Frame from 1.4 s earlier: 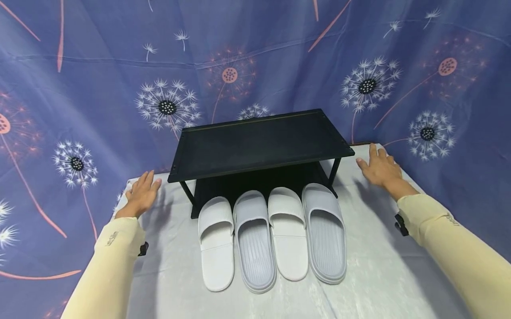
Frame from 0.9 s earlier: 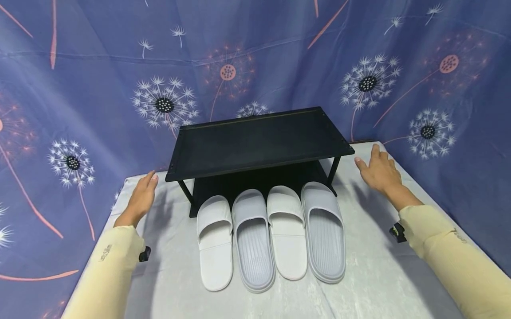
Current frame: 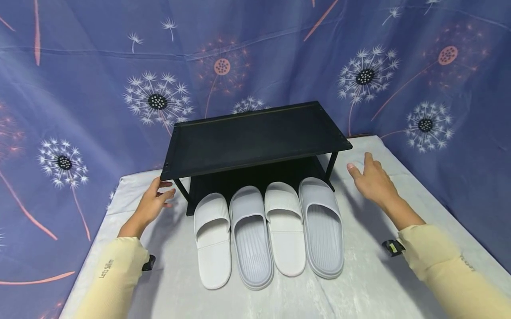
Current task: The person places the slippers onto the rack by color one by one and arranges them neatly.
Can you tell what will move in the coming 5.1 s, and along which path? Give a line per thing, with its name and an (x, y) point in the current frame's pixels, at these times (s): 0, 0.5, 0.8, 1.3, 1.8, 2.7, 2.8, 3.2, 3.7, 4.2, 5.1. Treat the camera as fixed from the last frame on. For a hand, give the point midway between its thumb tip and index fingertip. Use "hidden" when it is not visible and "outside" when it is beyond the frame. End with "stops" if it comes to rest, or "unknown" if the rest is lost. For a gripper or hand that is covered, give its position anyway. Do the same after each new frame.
left hand: (174, 182) (183, 184) (184, 183) stops
right hand: (367, 156) (356, 173) (352, 182) (348, 199) (341, 221) (332, 246) (332, 246) (331, 247) (338, 244) (345, 242) (339, 239)

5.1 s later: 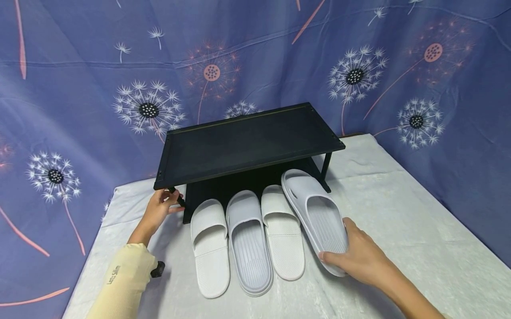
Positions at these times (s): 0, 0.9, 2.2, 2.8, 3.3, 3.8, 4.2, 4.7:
light gray slipper: (318, 221) (310, 219) (306, 213) (314, 176) (314, 160) (315, 146) (312, 136) (313, 131)
right hand: (335, 239) (336, 238) (335, 237) (340, 200) (341, 183) (340, 165) (336, 153) (336, 144)

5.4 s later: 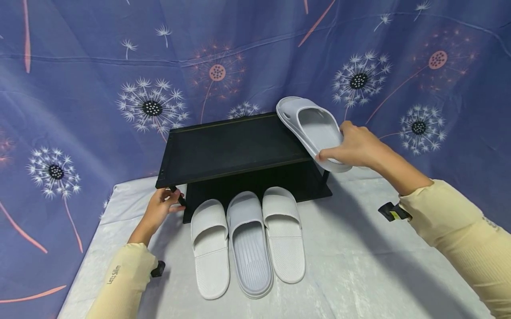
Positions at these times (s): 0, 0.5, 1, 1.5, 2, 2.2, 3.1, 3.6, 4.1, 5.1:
right hand: (334, 143) (331, 141) (329, 142) (328, 141) (326, 145) (328, 140) (322, 146) (312, 174) (301, 194) (286, 229)

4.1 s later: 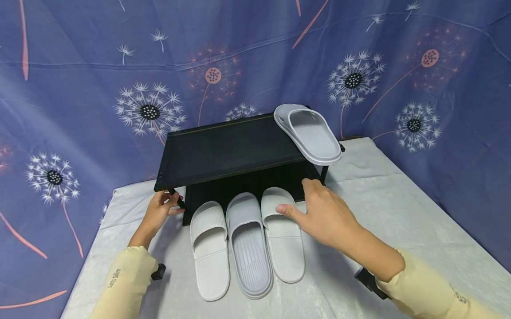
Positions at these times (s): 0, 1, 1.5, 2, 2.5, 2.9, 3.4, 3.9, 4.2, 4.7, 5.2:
light gray slipper: (248, 245) (248, 245) (248, 245) (248, 245) (248, 245) (248, 245) (248, 245) (248, 245) (246, 246) (244, 245) (238, 248)
white slipper: (210, 251) (210, 251) (210, 251) (210, 251) (210, 251) (210, 251) (210, 251) (210, 251) (210, 251) (206, 253) (198, 258)
right hand: (298, 192) (284, 228) (277, 242) (275, 249) (268, 255) (262, 258) (258, 264) (254, 270) (252, 271) (251, 269) (250, 268)

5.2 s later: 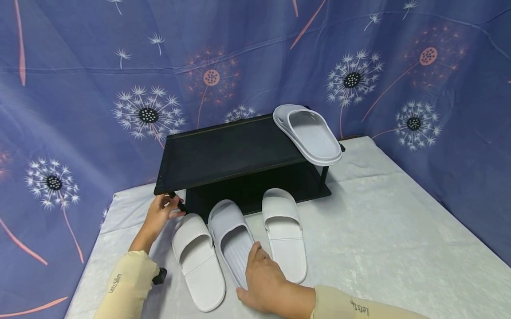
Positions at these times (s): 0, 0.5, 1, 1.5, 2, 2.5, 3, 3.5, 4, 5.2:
light gray slipper: (239, 250) (238, 250) (243, 248) (249, 240) (254, 235) (256, 238) (258, 227) (262, 196) (262, 176) (259, 156)
right hand: (251, 270) (253, 268) (259, 264) (271, 255) (278, 252) (281, 258) (281, 253) (281, 222) (280, 201) (273, 172)

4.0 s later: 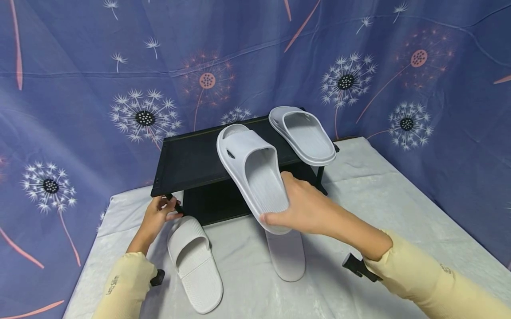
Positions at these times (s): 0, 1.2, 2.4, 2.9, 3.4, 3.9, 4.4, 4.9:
light gray slipper: (256, 176) (254, 156) (251, 152) stops
right hand: (275, 200) (268, 173) (261, 163) (259, 160) (257, 158) (257, 167) (258, 156) (263, 166)

